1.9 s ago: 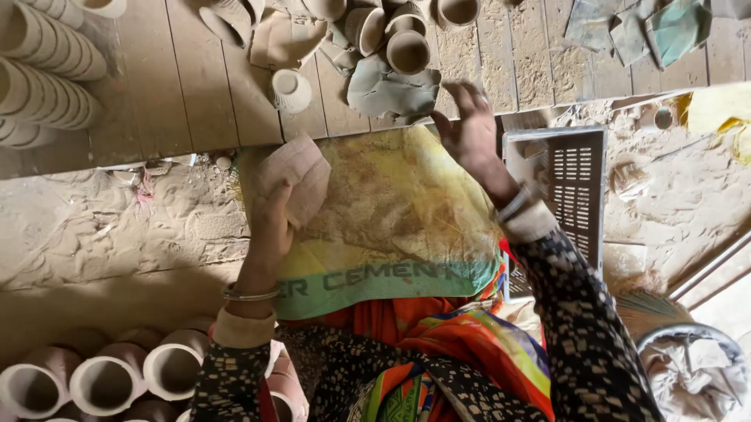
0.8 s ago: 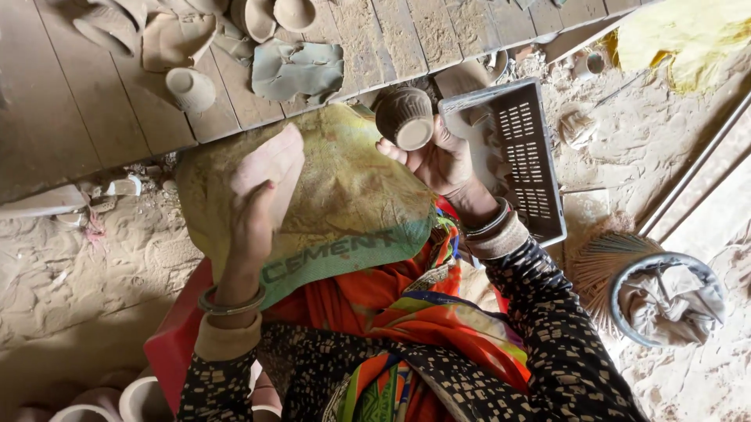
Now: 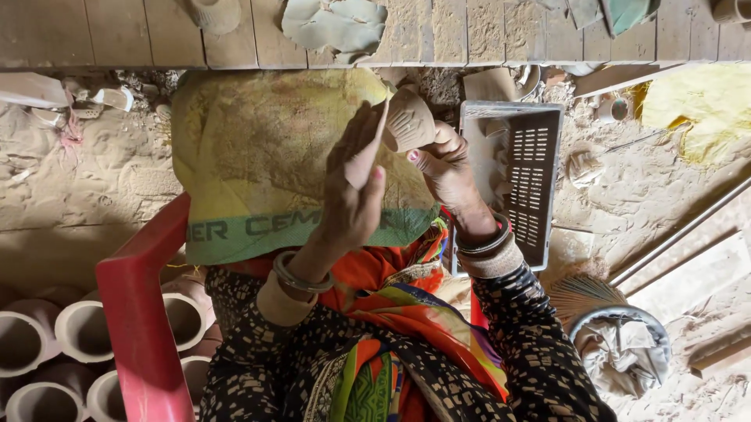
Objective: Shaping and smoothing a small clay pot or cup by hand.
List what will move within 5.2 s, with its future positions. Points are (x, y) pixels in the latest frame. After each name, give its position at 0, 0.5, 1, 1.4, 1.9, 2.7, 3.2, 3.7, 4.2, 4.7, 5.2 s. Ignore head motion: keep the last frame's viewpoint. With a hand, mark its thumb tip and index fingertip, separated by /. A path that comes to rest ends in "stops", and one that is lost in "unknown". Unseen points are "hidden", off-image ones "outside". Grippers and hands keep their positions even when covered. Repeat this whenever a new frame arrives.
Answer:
small ribbed clay cup: (408, 121) (414, 123) (418, 125) (409, 129) (414, 130) (395, 142) (382, 150) (410, 123) (413, 128) (390, 143) (394, 132)
pinkish-brown sandpaper piece: (367, 145) (382, 137) (397, 117) (389, 111) (387, 123) (384, 133) (363, 114) (376, 145) (379, 120) (355, 99) (356, 127)
left hand: (370, 162)/(367, 111) (387, 166)/(380, 114) (415, 151)/(408, 107) (402, 124)/(401, 84) (388, 162)/(386, 112) (400, 156)/(396, 119) (362, 133)/(368, 101) (379, 155)/(376, 103) (404, 147)/(393, 102) (359, 97)/(379, 65) (349, 144)/(362, 116)
right hand: (411, 156)/(413, 134) (409, 156)/(413, 142) (406, 161)/(410, 160) (404, 163)/(404, 154) (407, 157)/(406, 152) (403, 165)/(396, 155) (394, 173)/(390, 165) (417, 156)/(417, 146) (409, 157)/(414, 155) (402, 167)/(402, 158) (409, 157)/(401, 133)

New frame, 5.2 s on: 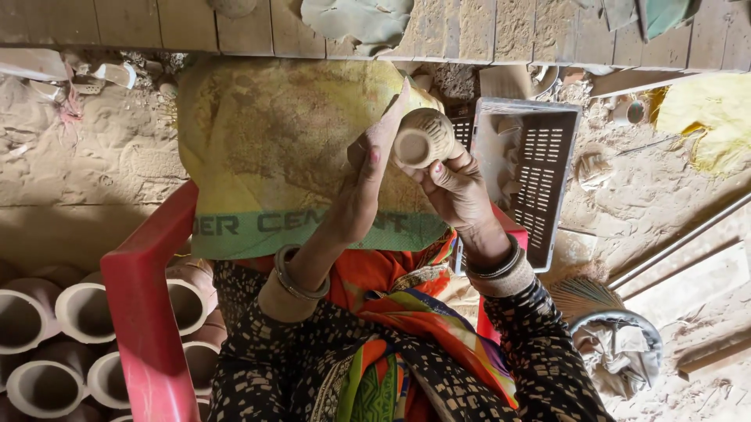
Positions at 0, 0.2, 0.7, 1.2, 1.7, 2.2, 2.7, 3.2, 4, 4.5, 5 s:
small ribbed clay cup: (422, 138) (434, 132) (439, 134) (415, 143) (424, 140) (419, 143) (415, 145) (410, 148) (409, 163) (433, 150) (408, 172)
pinkish-brown sandpaper piece: (381, 129) (397, 139) (403, 139) (384, 115) (374, 133) (406, 122) (412, 153) (371, 121) (396, 123) (407, 160) (391, 138)
left hand: (375, 148)/(387, 116) (407, 178)/(404, 128) (431, 174)/(431, 139) (381, 130)/(384, 109) (365, 152)/(383, 111) (424, 147)/(429, 105) (420, 183)/(427, 153) (367, 137)/(393, 100) (392, 122)/(418, 99) (421, 195)/(421, 148) (391, 144)/(408, 101)
right hand: (434, 163)/(427, 136) (438, 159)/(434, 143) (434, 158)/(434, 151) (422, 177)/(422, 171) (430, 170)/(434, 150) (417, 172)/(415, 166) (421, 176)/(421, 171) (426, 178)/(422, 158) (409, 197)/(413, 169) (420, 183)/(424, 168) (410, 190)/(405, 185)

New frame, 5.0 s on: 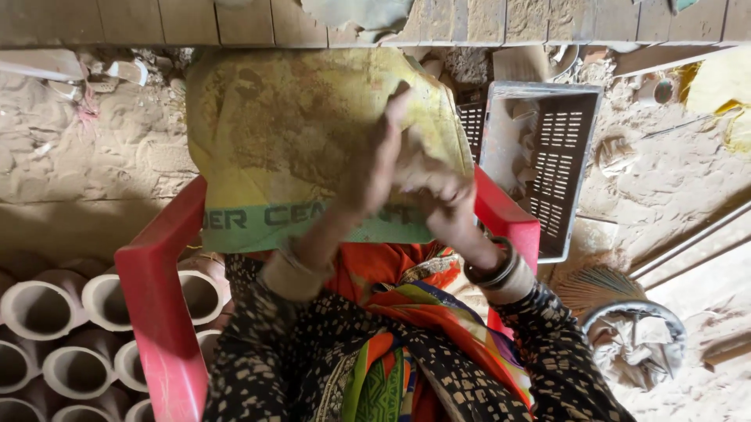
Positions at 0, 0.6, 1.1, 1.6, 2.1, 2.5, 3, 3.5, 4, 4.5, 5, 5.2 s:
small ribbed clay cup: (410, 162) (434, 143) (423, 151) (413, 158) (412, 148) (407, 152) (402, 156) (396, 161) (409, 157) (415, 152) (432, 142) (428, 142)
pinkish-brown sandpaper piece: (391, 127) (400, 160) (424, 136) (398, 110) (381, 112) (387, 112) (394, 111) (362, 101) (342, 124) (365, 134) (381, 153) (382, 131)
left hand: (391, 133)/(408, 89) (405, 172)/(410, 113) (437, 167)/(435, 122) (391, 115)/(399, 79) (353, 98)/(380, 57) (440, 173)/(431, 115) (408, 111)/(406, 59) (354, 82)/(364, 40) (326, 120)/(331, 77) (364, 155)/(363, 110) (422, 187)/(419, 146) (413, 162)/(411, 123)
right hand: (413, 181)/(407, 176) (423, 177)/(427, 162) (421, 171)/(423, 160) (422, 187)/(424, 183) (414, 175)/(413, 165) (422, 175)/(416, 173) (403, 187)/(400, 177) (412, 184)/(405, 177) (432, 177)/(422, 157) (435, 166)/(426, 147) (435, 163)/(431, 150) (431, 165)/(429, 154)

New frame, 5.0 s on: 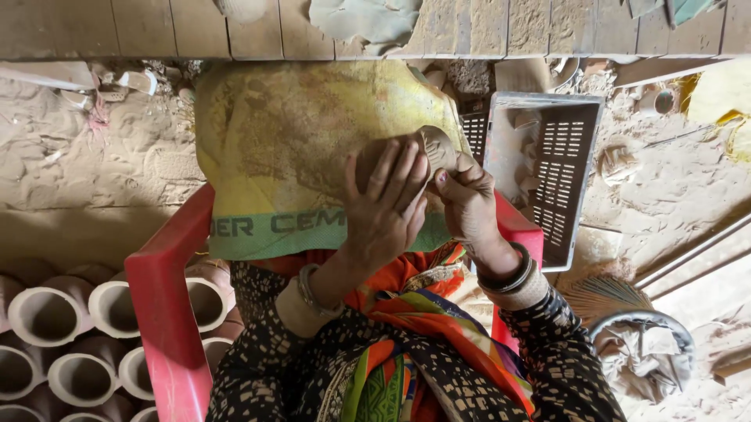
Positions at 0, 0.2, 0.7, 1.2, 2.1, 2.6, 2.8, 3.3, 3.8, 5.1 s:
small ribbed clay cup: (435, 150) (432, 150) (420, 158) (426, 149) (398, 181) (421, 161) (418, 165) (409, 175) (418, 166) (461, 199)
pinkish-brown sandpaper piece: (385, 162) (386, 140) (368, 135) (364, 151) (383, 133) hidden hidden hidden (367, 142) (409, 198)
left hand: (426, 195)/(423, 155) (417, 171)/(414, 132) (361, 150)/(382, 118) (349, 175)/(366, 131) (363, 129)/(387, 92) (385, 185)/(389, 121) (415, 140)/(399, 97) (380, 131)/(380, 84) (341, 124)/(364, 81) (386, 201)/(413, 136)
right hand: (439, 171)/(435, 158) (435, 174)/(433, 163) (436, 181)/(435, 165) (445, 172)/(435, 138) (402, 209)/(404, 197) (417, 197)/(425, 176) (409, 197)/(411, 190) (410, 202)/(410, 198) (434, 194)/(425, 170) (478, 151)/(462, 178)

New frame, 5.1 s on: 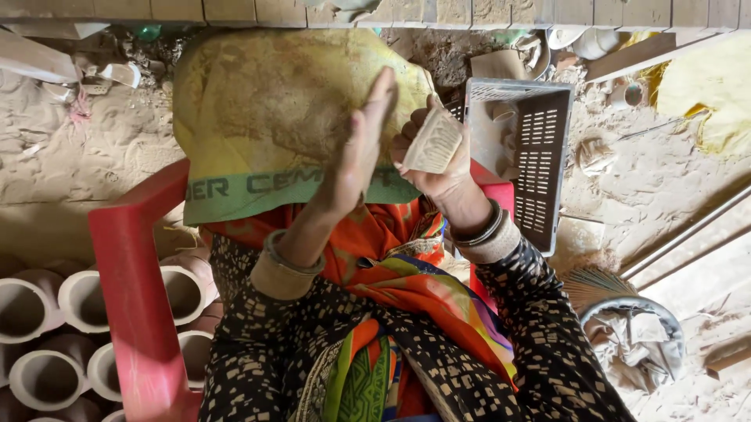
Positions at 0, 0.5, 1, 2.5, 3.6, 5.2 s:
small ribbed clay cup: (432, 142) (394, 145) hidden hidden hidden hidden
pinkish-brown sandpaper piece: (375, 123) (377, 174) hidden hidden hidden hidden
left hand: (350, 114)/(378, 68) (376, 126)/(387, 86) (414, 160)/(392, 103) (379, 112)/(387, 83) (426, 205)/(430, 179) (420, 244)/(435, 201)
right hand: (445, 95)/(430, 116) (405, 131)/(414, 114) (400, 130)/(390, 127) (398, 158)/(382, 139) (413, 170)/(413, 167) (392, 174)/(388, 172)

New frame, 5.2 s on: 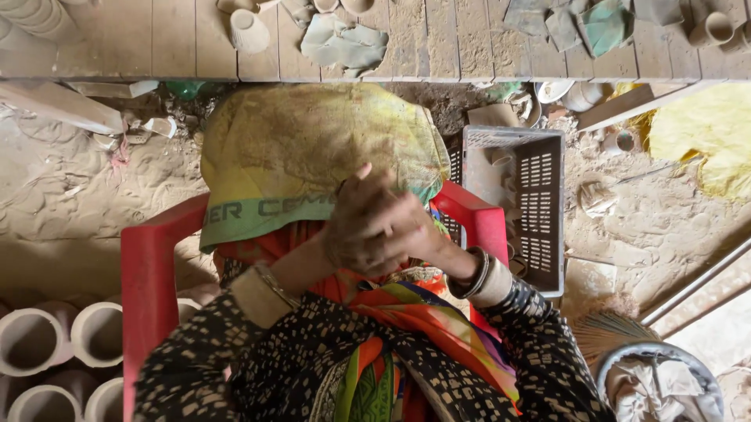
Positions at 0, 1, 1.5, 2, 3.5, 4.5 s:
small ribbed clay cup: hidden hidden hidden hidden (372, 227) (440, 136)
pinkish-brown sandpaper piece: hidden hidden hidden hidden (361, 221) (305, 170)
left hand: (410, 255)/(421, 214) (402, 231)/(407, 195) (392, 198)/(389, 155) (397, 197)/(404, 173) (364, 165)/(376, 150) (287, 142)/(296, 133)
right hand: (388, 203)/(384, 201) (390, 205)/(383, 207) (380, 211)/(377, 209) (375, 219)/(370, 217) (370, 219)/(367, 202) (427, 152)/(432, 131)

